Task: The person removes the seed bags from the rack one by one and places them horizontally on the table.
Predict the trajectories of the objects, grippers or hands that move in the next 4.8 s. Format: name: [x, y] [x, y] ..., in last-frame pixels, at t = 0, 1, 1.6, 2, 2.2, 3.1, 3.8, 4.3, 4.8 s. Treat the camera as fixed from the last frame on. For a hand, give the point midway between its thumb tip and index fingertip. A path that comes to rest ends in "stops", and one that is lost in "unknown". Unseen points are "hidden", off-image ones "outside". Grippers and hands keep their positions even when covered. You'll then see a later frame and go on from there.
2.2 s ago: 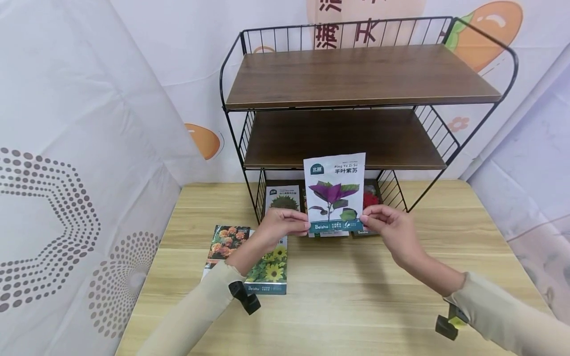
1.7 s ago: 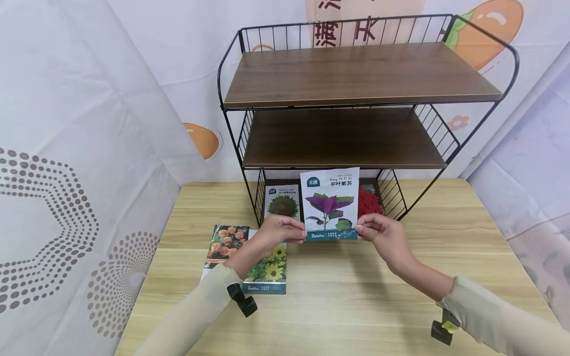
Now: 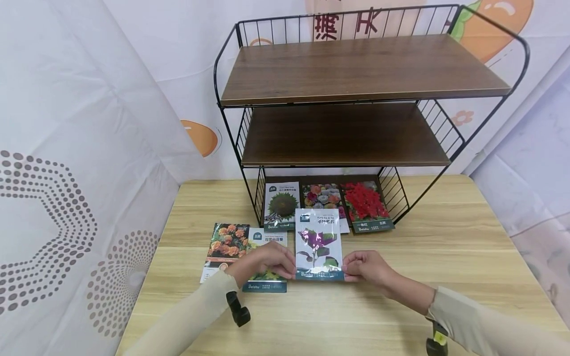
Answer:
purple perilla seed bag: [318, 244] [316, 266] [315, 268] [312, 263] stops
left hand: [301, 272] [298, 293] [296, 296] [296, 291] [295, 288] stops
right hand: [349, 269] [347, 289] [346, 292] [341, 284] [340, 281] [338, 278] stops

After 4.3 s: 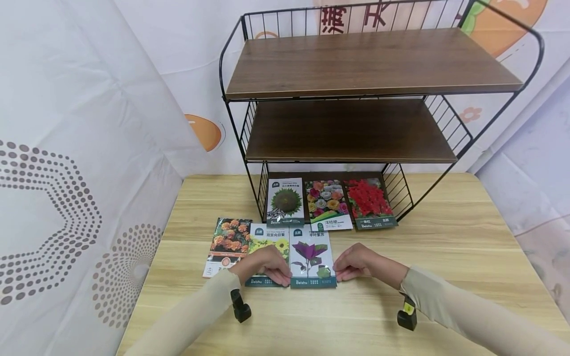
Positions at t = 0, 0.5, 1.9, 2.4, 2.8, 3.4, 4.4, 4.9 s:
left hand: [296, 279] [296, 280] [297, 263] [282, 228] [270, 221] [267, 221] [269, 224] [272, 227]
right hand: [340, 271] [340, 272] [337, 261] [323, 231] [317, 218] [315, 213] [314, 213] [313, 218]

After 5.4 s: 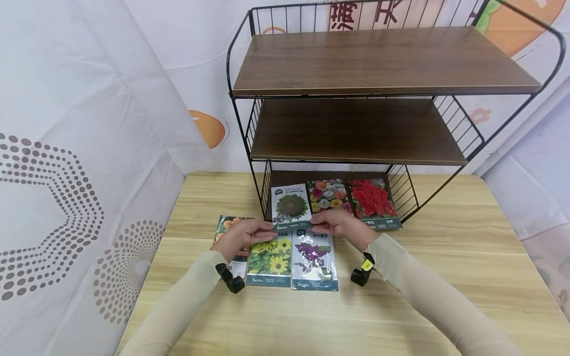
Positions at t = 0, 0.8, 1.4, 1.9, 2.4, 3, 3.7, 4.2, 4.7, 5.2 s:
green sunflower head seed bag: [291, 208] [292, 204] [309, 200] [331, 206] [347, 225] [352, 245] [355, 265] [356, 268] [360, 261] [360, 259]
left hand: [277, 227] [280, 225] [296, 223] [318, 230] [331, 250] [337, 272] [340, 292] [342, 293] [346, 284] [347, 282]
right hand: [317, 221] [321, 220] [338, 219] [361, 230] unknown

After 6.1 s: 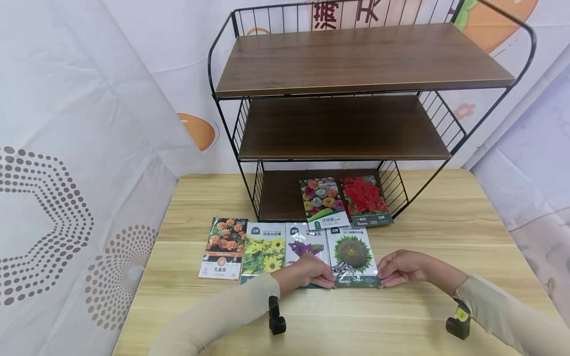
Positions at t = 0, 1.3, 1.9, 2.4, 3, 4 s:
left hand: [342, 280] [340, 282] [340, 284] [341, 284] [341, 286] [340, 263]
right hand: [386, 277] [383, 277] [383, 277] [384, 277] [386, 277] [376, 247]

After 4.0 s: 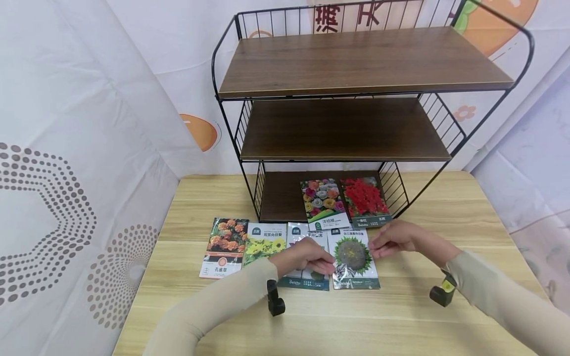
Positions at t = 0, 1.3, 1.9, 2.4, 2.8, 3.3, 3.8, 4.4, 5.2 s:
multicolored lisianthus seed bag: [324, 204] [324, 204] [323, 204] [323, 204] [322, 203] [323, 202] [324, 201] [327, 199] [337, 202]
left hand: [341, 263] [310, 225] [311, 223] [309, 222] [309, 221] [311, 220] [312, 219] [314, 221] [325, 227]
right hand: [377, 248] [353, 210] [351, 211] [352, 211] [352, 213] [351, 216] [353, 217] [356, 221] [367, 225]

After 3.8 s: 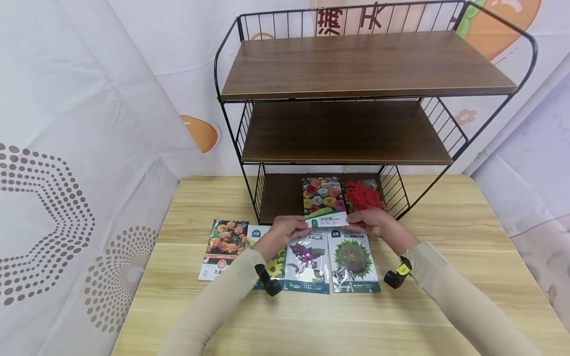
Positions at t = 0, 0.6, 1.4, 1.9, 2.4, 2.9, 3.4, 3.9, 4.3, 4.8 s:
multicolored lisianthus seed bag: [324, 203] [327, 201] [337, 204] [352, 215] [366, 230] [376, 243] [385, 255] [392, 265] [396, 267] [398, 265]
left hand: [312, 222] [314, 223] [325, 230] [341, 243] [355, 257] [363, 270] [371, 284] [378, 295] [382, 299] [385, 296]
right hand: [353, 219] [356, 223] [368, 228] [385, 240] [400, 255] [412, 271] [425, 286] [434, 296] [438, 299] [440, 294]

